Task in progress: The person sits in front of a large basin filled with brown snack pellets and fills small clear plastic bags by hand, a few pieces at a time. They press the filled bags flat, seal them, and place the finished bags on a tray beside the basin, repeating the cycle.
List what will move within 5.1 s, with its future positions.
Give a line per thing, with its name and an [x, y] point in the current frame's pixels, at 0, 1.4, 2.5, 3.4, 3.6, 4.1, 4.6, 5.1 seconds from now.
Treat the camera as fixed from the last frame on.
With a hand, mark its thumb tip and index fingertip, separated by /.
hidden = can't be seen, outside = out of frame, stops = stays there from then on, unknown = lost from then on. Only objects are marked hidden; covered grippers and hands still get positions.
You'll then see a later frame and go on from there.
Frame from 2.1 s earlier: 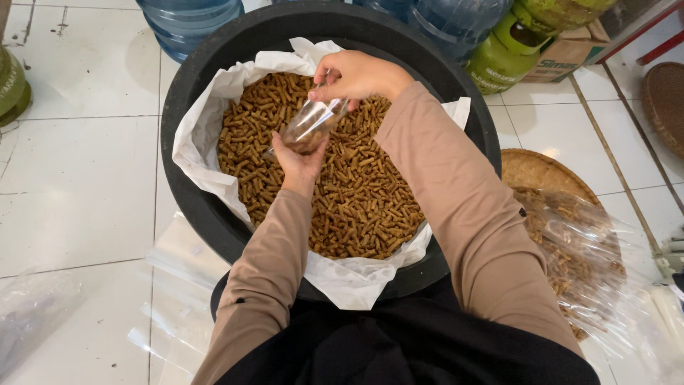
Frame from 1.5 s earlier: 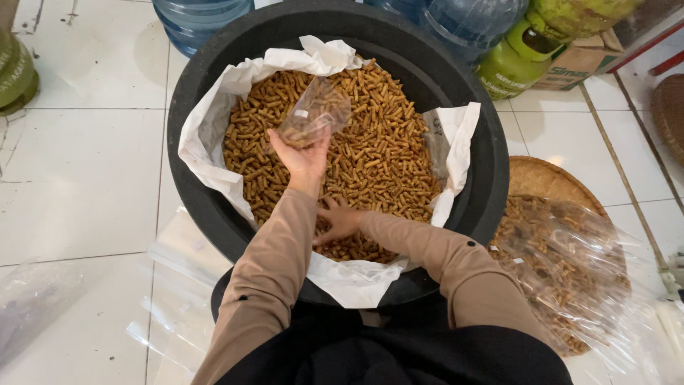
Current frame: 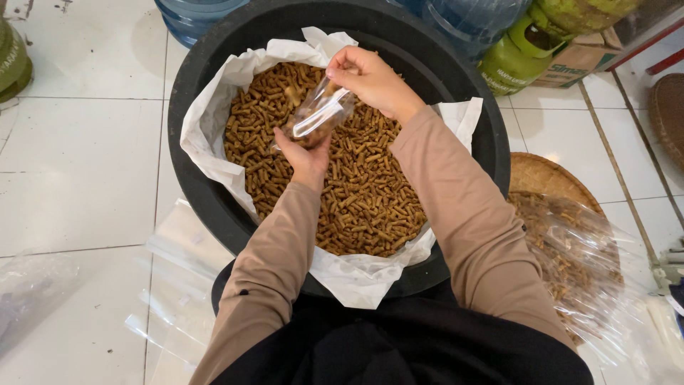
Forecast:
small clear plastic bag: [318, 113] [322, 127] [563, 160] [519, 216] hidden hidden hidden hidden
small clear plastic bag: hidden hidden hidden hidden hidden [161, 261] [87, 223] [395, 121]
left hand: [275, 130]/[296, 117] [284, 122]/[297, 110] [356, 158]/[350, 148] [365, 154]/[363, 138] [269, 146]/[265, 129] [197, 247]/[150, 261] [109, 218]/[82, 222] [392, 136]/[392, 133]
right hand: [328, 77]/[328, 74] [370, 172]/[369, 170] [561, 194]/[571, 158] [508, 217]/[498, 192] [541, 202]/[536, 191] [366, 163]/[362, 141] [363, 169]/[361, 148] [466, 118]/[454, 110]

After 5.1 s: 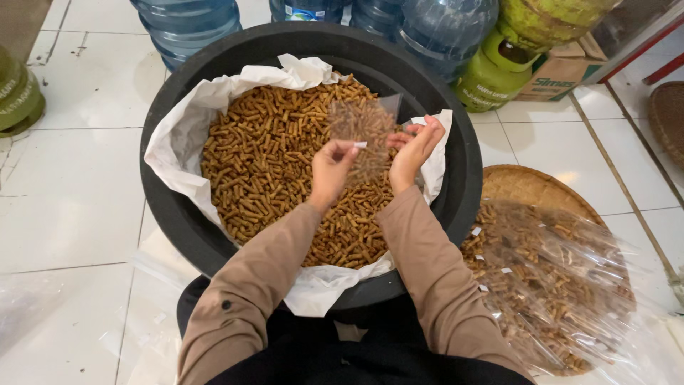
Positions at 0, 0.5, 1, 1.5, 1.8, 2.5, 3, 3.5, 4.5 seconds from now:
small clear plastic bag: [362, 134] [357, 166] [326, 168] [282, 120] [270, 113] [322, 97] [372, 122] [309, 153] [290, 121]
left hand: [359, 149]/[360, 145] [341, 159]/[344, 150] [307, 130]/[315, 151] [299, 127]/[293, 136] [314, 137]/[297, 120] [339, 158]/[340, 121] [367, 192]/[370, 138] [304, 128]/[282, 109] [246, 126]/[272, 126]
right hand: [431, 128]/[420, 121] [368, 125]/[378, 113] [360, 131]/[372, 111] [318, 163]/[308, 145] [327, 157]/[320, 136] [345, 136]/[346, 111] [373, 123]/[382, 96] [306, 178]/[296, 147] [341, 271]/[335, 256]

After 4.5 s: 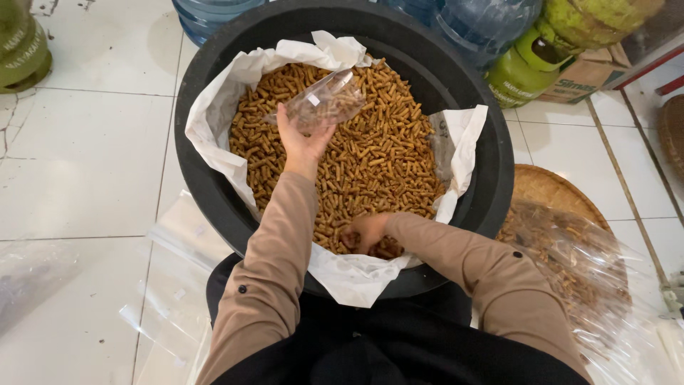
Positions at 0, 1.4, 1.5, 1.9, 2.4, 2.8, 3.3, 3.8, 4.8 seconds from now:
small clear plastic bag: [323, 103] [325, 104] [325, 102] [325, 108] [325, 106] [325, 106] [334, 115] [336, 112] [332, 119]
left hand: [279, 105]/[301, 106] [281, 116]/[303, 109] [278, 115]/[301, 108] [260, 107]/[291, 101] [263, 111]/[291, 102] [265, 118]/[289, 109] [275, 128]/[297, 118] [275, 127]/[301, 113] [298, 100]/[305, 98]
right hand: [361, 259]/[352, 243] [407, 58]/[367, 77] [396, 72]/[379, 88] [354, 235]/[360, 206] [383, 255]/[366, 224] [384, 165]/[383, 153] [389, 69]/[394, 64] [431, 74]/[384, 83] [378, 256]/[371, 250]

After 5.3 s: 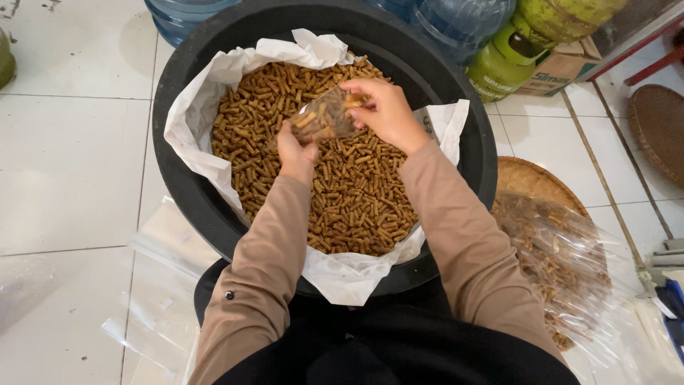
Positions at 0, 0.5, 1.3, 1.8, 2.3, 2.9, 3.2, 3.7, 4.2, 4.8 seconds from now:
small clear plastic bag: [324, 117] [344, 129] [529, 174] [523, 209] hidden hidden hidden hidden hidden hidden
small clear plastic bag: hidden hidden hidden hidden hidden hidden [153, 264] [96, 241] [345, 97] [390, 154]
left hand: [282, 119]/[297, 110] [318, 114]/[334, 107] [331, 132]/[339, 134] [324, 127]/[331, 125] [175, 145]/[148, 130] [155, 260]/[143, 269] [172, 239]/[140, 261] [89, 225]/[79, 233] [325, 82]/[307, 66] [386, 159]/[388, 145]
right hand: [353, 111]/[346, 92] [368, 141]/[368, 125] [531, 185]/[538, 169] [525, 206]/[518, 190] [421, 177]/[419, 153] [341, 217]/[331, 188] [340, 217]/[332, 189] [342, 211]/[334, 186] [377, 130]/[384, 110] [431, 111]/[431, 107]

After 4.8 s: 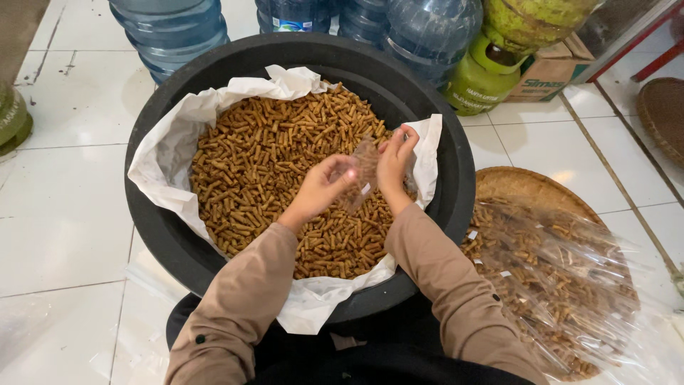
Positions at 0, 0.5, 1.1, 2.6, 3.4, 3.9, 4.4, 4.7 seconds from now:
small clear plastic bag: [361, 173] [329, 199] [302, 142] [277, 151] [304, 147] [293, 139] [287, 134] [296, 136]
left hand: [354, 179]/[356, 165] [321, 152]/[320, 169] [308, 148]/[296, 135] [242, 122]/[220, 120] [255, 138]/[274, 144] [239, 140]/[266, 139] [233, 145]/[263, 144] [244, 146]/[269, 147]
right hand: [398, 128]/[400, 124] [376, 138]/[389, 121] [325, 174]/[312, 153] [318, 186]/[312, 169] [319, 283]/[302, 249] [331, 287]/[311, 262] [342, 161]/[341, 150] [319, 106]/[326, 97]

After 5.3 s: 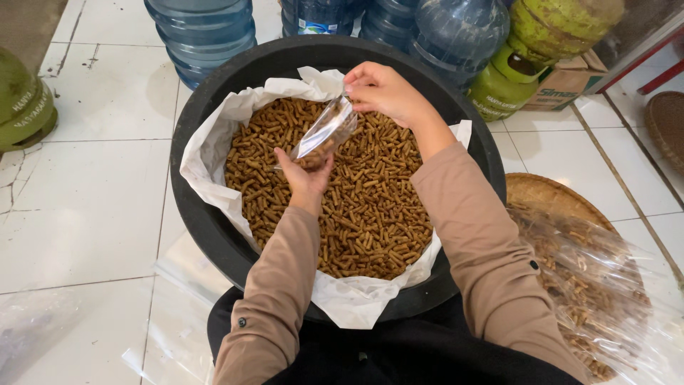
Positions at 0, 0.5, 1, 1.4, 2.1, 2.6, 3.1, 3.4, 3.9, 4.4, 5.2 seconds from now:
small clear plastic bag: [324, 134] [313, 145] [316, 133] [317, 133] [321, 136] [322, 145] [315, 145] [308, 143] [320, 145] [332, 146] [553, 190]
left hand: [272, 148]/[305, 138] [260, 146]/[303, 123] [260, 152]/[291, 137] [262, 153]/[288, 140] [269, 155]/[292, 146] [266, 147]/[289, 131] [275, 136]/[289, 127] [277, 129]/[285, 127] [284, 145]/[294, 141] [312, 140]/[322, 135] [354, 178]/[349, 173]
right hand: [346, 88]/[343, 82] [320, 203]/[327, 185] [340, 278]/[328, 256] [367, 249]/[356, 245] [330, 97]/[325, 95] [372, 130]/[363, 127] [356, 152]/[349, 141] [361, 264]/[355, 253] [347, 134]/[345, 122] [366, 155]/[358, 146] [554, 196]/[576, 178]

